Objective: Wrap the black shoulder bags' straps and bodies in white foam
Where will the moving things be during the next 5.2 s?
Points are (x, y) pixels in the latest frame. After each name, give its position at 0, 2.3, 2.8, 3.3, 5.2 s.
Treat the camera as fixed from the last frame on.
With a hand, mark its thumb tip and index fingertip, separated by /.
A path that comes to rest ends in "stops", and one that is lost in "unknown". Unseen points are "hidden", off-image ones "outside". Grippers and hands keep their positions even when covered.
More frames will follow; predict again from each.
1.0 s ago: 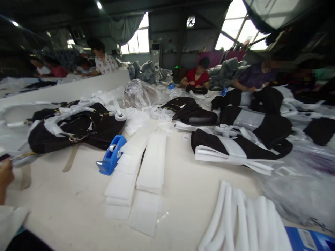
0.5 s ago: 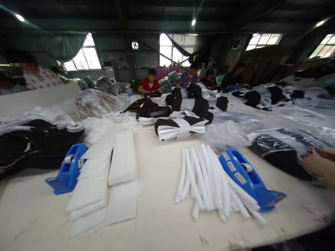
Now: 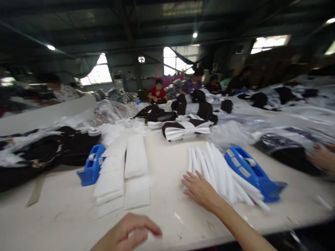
thin white foam sheet: hidden hidden hidden (179, 173) (150, 161)

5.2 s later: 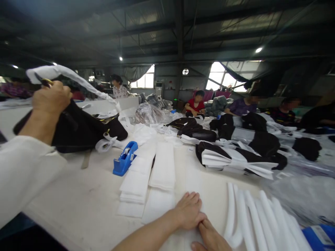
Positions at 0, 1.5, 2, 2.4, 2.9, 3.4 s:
black shoulder bag with gold zippers: (187, 125) (182, 121) (198, 99) (211, 125) (242, 188) (219, 187)
thin white foam sheet: (187, 183) (201, 245) stops
right hand: (200, 246)/(194, 220) (185, 119)/(184, 119) (221, 84)/(215, 85) unknown

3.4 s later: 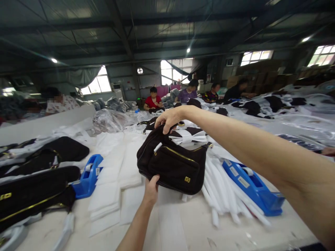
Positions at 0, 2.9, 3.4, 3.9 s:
left hand: (159, 174)/(155, 164) (147, 146)/(144, 148) stops

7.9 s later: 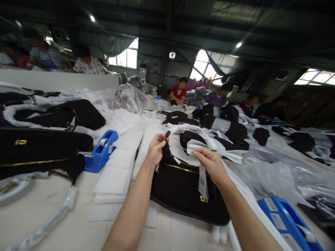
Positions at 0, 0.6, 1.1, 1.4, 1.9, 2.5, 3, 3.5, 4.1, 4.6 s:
black shoulder bag with gold zippers: (186, 190) (185, 192) (180, 186) (180, 187) (184, 188) stops
white hang tag with string: (203, 183) (196, 171) (184, 170) (182, 170) (187, 171) (180, 167) (178, 166) (178, 166) (188, 166) (176, 158)
left hand: (167, 142)/(164, 138) (164, 140)/(160, 139) (165, 141)/(163, 139) (167, 140)/(167, 140) (165, 136)/(167, 139) (173, 139)/(171, 136) (172, 140)/(173, 142) (172, 140)/(171, 142) (175, 148)/(173, 152) (171, 154)/(169, 149)
right hand: (194, 151)/(194, 154) (189, 147)/(189, 149) (169, 141)/(170, 144) (168, 139)/(169, 142) (175, 144)/(177, 146) (174, 140)/(174, 145) (174, 141)/(174, 146) (174, 141)/(175, 146) (178, 138)/(179, 142) (183, 154)/(179, 139)

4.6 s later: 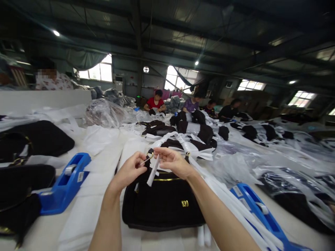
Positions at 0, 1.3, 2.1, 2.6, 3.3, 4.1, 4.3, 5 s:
black shoulder bag with gold zippers: (165, 199) (165, 199) (165, 199) (166, 201) (167, 200) (171, 204) (174, 205) (177, 206)
white hang tag with string: (153, 172) (139, 157) (151, 166) (169, 222) stops
left hand: (149, 168)/(147, 164) (140, 154)/(141, 148) (137, 181)/(147, 180) (156, 187)/(158, 172) (160, 173)/(160, 169) (161, 171)/(159, 171) (82, 171)/(88, 183) (73, 181)/(63, 195)
right hand: (159, 167)/(154, 152) (155, 154)/(152, 157) (163, 152)/(161, 159) (166, 145)/(158, 148) (163, 158)/(160, 151) (172, 149)/(165, 150) (167, 152)/(164, 153) (160, 162)/(156, 155)

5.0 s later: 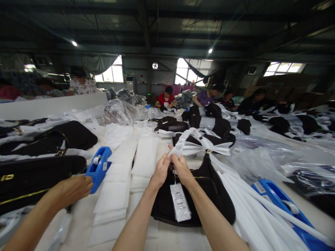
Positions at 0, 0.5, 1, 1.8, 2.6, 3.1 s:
black shoulder bag with gold zippers: (191, 195) (193, 196) (191, 198) (204, 206) (201, 205) (194, 201)
left hand: (100, 168)/(95, 178) (170, 155)/(171, 155) (158, 155)/(160, 163) (168, 143)/(168, 141) (232, 173)/(222, 161) (220, 183)/(217, 166)
right hand: (172, 154)/(169, 148) (173, 141)/(168, 139) (203, 143)/(208, 135) (231, 151)/(231, 151) (223, 148)/(226, 145) (227, 146)/(224, 147)

